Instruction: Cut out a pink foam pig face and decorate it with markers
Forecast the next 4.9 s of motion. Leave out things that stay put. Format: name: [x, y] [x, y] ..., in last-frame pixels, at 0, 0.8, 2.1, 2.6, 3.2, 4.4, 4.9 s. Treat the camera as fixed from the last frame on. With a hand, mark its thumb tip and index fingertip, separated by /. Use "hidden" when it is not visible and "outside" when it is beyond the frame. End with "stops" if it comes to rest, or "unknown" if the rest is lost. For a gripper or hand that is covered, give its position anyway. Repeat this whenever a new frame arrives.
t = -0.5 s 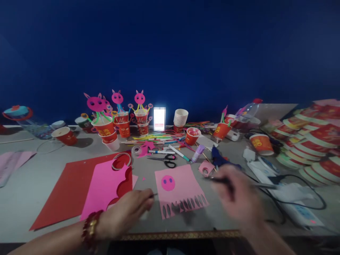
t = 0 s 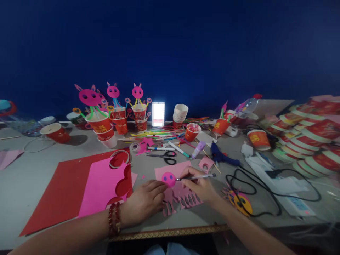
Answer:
black pen with clear barrel: [197, 177] [188, 179] stops
right hand: [182, 179]/[181, 180] [175, 179]/[176, 183] [175, 178]/[176, 183] [175, 178]/[177, 183] [176, 179]/[178, 184] [177, 176]/[179, 181] [176, 176]/[178, 181]

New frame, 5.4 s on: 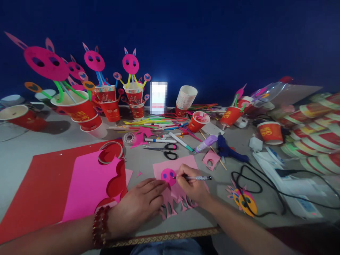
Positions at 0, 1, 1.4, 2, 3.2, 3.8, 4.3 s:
black pen with clear barrel: [193, 178] [193, 171] [185, 166] [185, 170] stops
right hand: [179, 175]/[181, 182] [177, 170]/[178, 170] [173, 169]/[175, 173] stops

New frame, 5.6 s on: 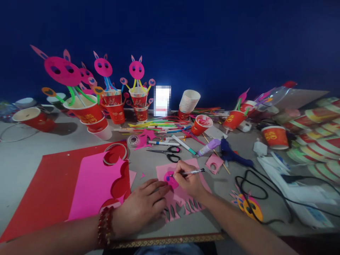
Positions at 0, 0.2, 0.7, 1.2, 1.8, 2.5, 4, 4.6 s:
black pen with clear barrel: [188, 173] [188, 173] [188, 172] [193, 169] [195, 171] stops

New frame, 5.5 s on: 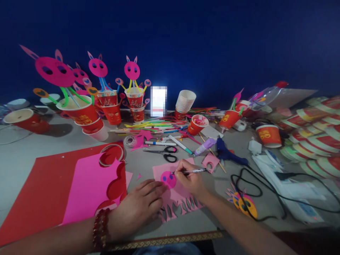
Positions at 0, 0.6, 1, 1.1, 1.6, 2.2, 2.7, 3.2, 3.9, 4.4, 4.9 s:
black pen with clear barrel: [191, 171] [192, 171] [191, 171] [191, 171] [191, 171] [192, 170] [193, 167] [199, 184] [198, 187] [178, 203] [170, 182]
black pen cap: hidden hidden hidden hidden hidden hidden hidden [161, 178] [173, 185] [164, 207] hidden
left hand: [162, 214]/[161, 204] [161, 216]/[161, 204] [161, 215]/[161, 204] [161, 216]/[161, 204] [162, 214]/[161, 203] [161, 214]/[161, 204] [162, 204]/[164, 200] [165, 181]/[166, 178] [176, 191]/[171, 188] [167, 217]/[157, 205] [178, 209]/[190, 200]
right hand: [177, 171]/[180, 175] [179, 171]/[183, 177] [178, 171]/[182, 177] [178, 171]/[182, 177] [178, 170]/[181, 176] [179, 168]/[182, 174] [179, 164]/[179, 167] [184, 180]/[181, 179] [191, 194]/[187, 191] [172, 204]/[181, 203] [175, 201]/[182, 200]

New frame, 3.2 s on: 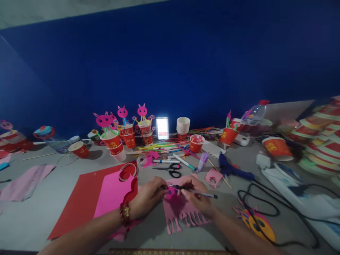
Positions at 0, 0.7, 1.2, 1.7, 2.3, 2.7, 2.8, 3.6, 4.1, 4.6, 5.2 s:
black pen with clear barrel: [194, 191] [194, 193] [177, 207] [171, 190] [166, 174] [164, 166] [167, 171] [168, 177] [170, 178] [170, 180] [170, 178]
black pen cap: [164, 187] [175, 194] [165, 209] hidden hidden hidden hidden [160, 175] [162, 177] [160, 180] [161, 177]
left hand: [167, 189]/[169, 188] [177, 199]/[174, 197] [167, 216]/[160, 209] [175, 208]/[184, 202] [148, 162]/[149, 159] [151, 166]/[154, 164] [153, 170]/[157, 169] [156, 176]/[157, 172] [158, 177]/[160, 175] [157, 178]/[160, 181] [157, 176]/[160, 177]
right hand: [182, 188]/[180, 187] [183, 195]/[183, 195] [172, 207]/[181, 210] [174, 205]/[184, 209] [181, 180]/[182, 185] [182, 177]/[182, 174] [181, 177]/[180, 171] [182, 176]/[185, 188] [183, 176]/[186, 188] stops

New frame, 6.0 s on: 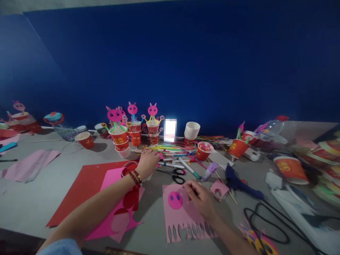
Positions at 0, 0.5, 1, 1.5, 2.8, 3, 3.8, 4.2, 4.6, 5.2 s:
left hand: [158, 158]/[159, 161] [161, 159]/[160, 162] [156, 159]/[156, 160] [145, 160]/[148, 160] [156, 164]/[156, 164] [154, 161]/[154, 162] [160, 162]/[159, 163] [162, 162]/[161, 164] [166, 163]/[166, 165] [170, 190]/[172, 182]

